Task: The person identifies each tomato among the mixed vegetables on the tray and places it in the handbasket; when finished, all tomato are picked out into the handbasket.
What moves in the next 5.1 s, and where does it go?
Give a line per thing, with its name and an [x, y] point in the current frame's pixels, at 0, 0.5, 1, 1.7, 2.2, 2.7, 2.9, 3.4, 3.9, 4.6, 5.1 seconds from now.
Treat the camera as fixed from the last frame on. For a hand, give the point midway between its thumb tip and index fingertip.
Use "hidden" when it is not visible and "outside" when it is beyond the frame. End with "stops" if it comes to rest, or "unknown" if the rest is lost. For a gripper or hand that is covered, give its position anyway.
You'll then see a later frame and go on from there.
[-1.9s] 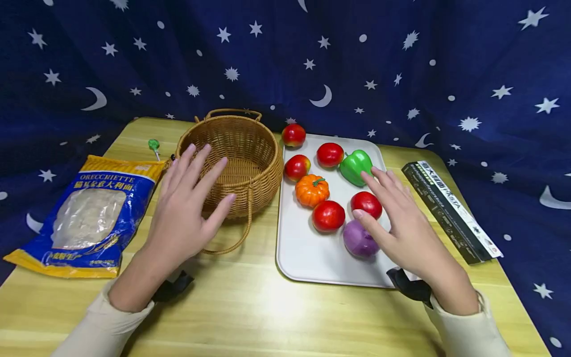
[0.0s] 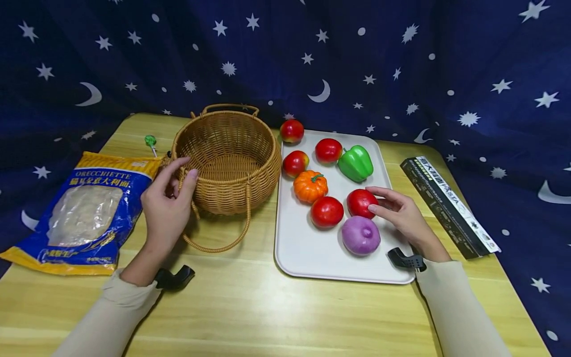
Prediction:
red tomato with yellow-green top: [361, 203] [364, 202] [368, 189] [339, 174] [303, 163] [275, 153] [265, 147] [256, 146] [218, 167] stops
right hand: [377, 198] [381, 197] [386, 183] [355, 167] [317, 155] [286, 142] [277, 137] [263, 139] [285, 140] [330, 199] [342, 204]

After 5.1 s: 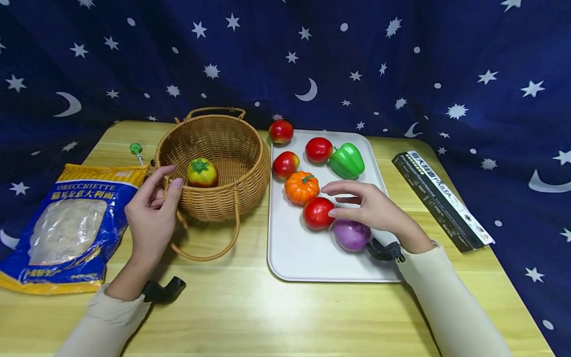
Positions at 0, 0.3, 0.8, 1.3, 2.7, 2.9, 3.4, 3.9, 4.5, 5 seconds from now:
red tomato: [319, 213] [316, 212] [318, 212] [317, 214] [313, 183] [302, 177] [269, 171] [250, 163] [235, 154] [232, 172]
right hand: [333, 204] [330, 209] [330, 208] [330, 208] [330, 178] [321, 170] [288, 164] [267, 156] [249, 148] [247, 153]

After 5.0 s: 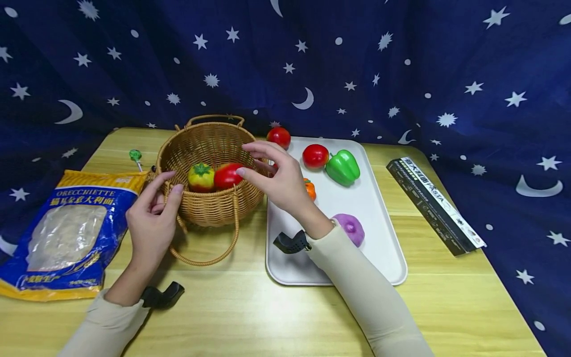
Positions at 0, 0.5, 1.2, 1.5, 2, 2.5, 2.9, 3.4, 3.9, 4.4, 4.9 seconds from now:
red tomato: [282, 170] [282, 170] [282, 170] [282, 170] [283, 171] [283, 171] [281, 164] [284, 149] [281, 142] [274, 140] [261, 142]
right hand: [247, 158] [252, 160] [293, 161] [296, 158] [289, 163] [288, 164] [286, 156] [293, 141] [295, 135] [288, 134] [275, 135]

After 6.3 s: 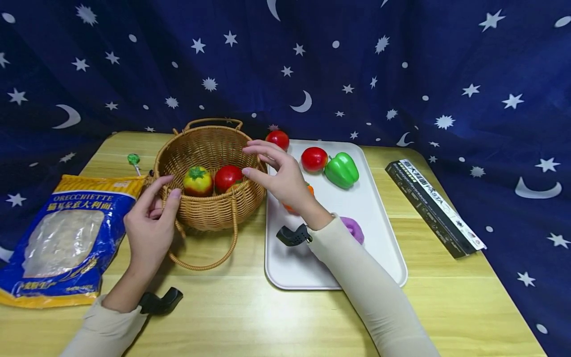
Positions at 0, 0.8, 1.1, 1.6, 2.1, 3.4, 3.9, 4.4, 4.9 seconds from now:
red tomato: [314, 160] [314, 160] [314, 160] [313, 159] [307, 160] [302, 156] [291, 164] [290, 163] [301, 151]
right hand: [249, 160] [297, 152] [317, 146] [320, 150] [314, 159] [312, 154] [298, 160] [298, 160] [309, 148]

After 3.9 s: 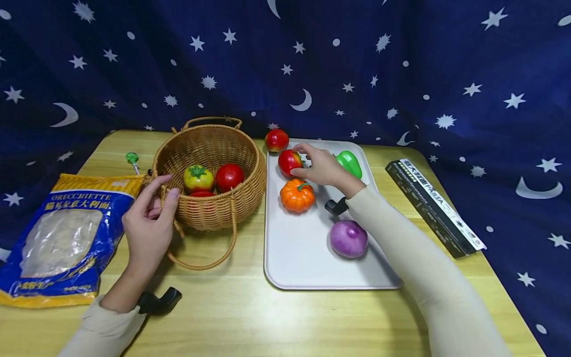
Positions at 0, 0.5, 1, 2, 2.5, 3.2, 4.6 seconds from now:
red tomato: [291, 164] [290, 163] [300, 151] [290, 133] [273, 131] [245, 142] hidden
right hand: [298, 160] [298, 159] [309, 148] [304, 129] [286, 127] [255, 139] [278, 125]

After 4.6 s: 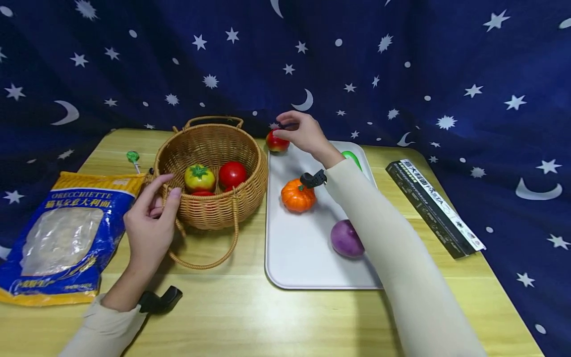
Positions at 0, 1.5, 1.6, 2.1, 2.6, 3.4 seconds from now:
red tomato: [277, 141] [278, 139] [278, 140] [280, 135] [284, 125] [271, 128]

